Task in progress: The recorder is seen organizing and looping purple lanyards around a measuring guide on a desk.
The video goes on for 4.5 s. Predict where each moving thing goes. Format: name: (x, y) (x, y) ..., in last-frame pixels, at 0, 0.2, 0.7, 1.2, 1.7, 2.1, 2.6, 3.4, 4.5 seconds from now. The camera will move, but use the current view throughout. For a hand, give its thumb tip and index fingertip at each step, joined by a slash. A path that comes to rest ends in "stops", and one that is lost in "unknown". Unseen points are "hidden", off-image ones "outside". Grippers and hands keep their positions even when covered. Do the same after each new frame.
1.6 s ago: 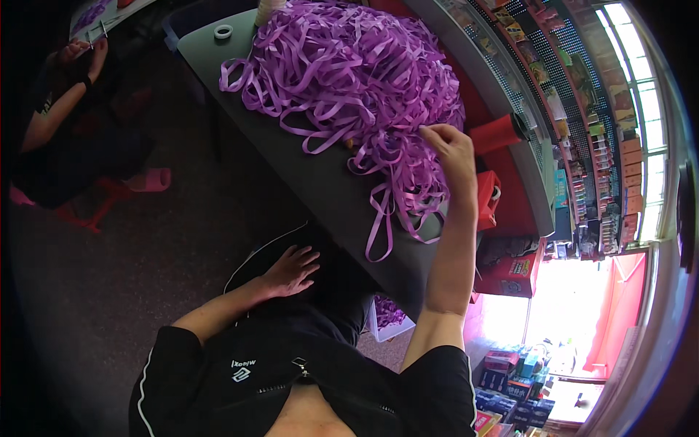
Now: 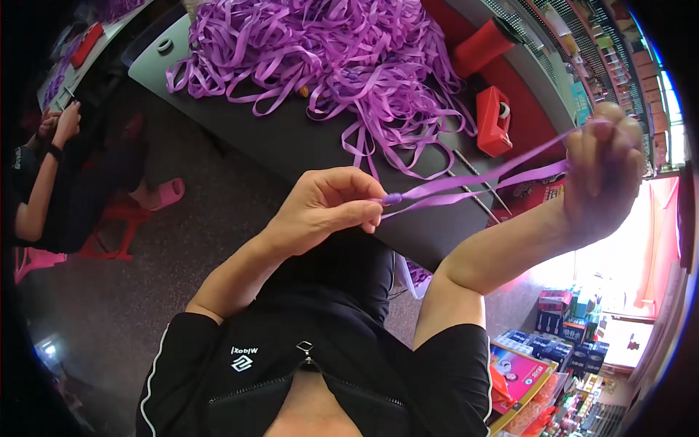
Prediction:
purple ribbon lanyard: (470, 184) (476, 191) (505, 290) (514, 237) (495, 212) (496, 211) (493, 211) (491, 211) (470, 207)
left hand: (378, 208)/(386, 198) (409, 224)/(413, 218) (504, 293)/(503, 284) (529, 235)/(528, 234) (510, 202)/(509, 199) (502, 204)/(501, 199) (503, 204)/(507, 200) (502, 201)/(498, 198) (500, 202)/(497, 198)
right hand: (613, 148)/(600, 153) (563, 230)/(555, 218) (505, 297)/(505, 287) (520, 244)/(520, 239) (494, 214)/(495, 209) (492, 213)/(497, 210) (491, 213)/(494, 212) (493, 207)/(492, 200) (439, 224)/(440, 222)

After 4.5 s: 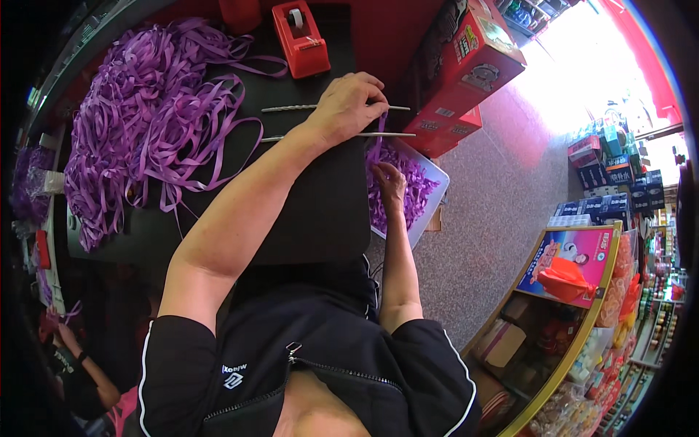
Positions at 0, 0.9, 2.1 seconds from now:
purple ribbon lanyard: (380, 131) (383, 135) (374, 146)
right hand: (375, 167)/(378, 163) (399, 166)/(397, 162) (363, 177)/(359, 178)

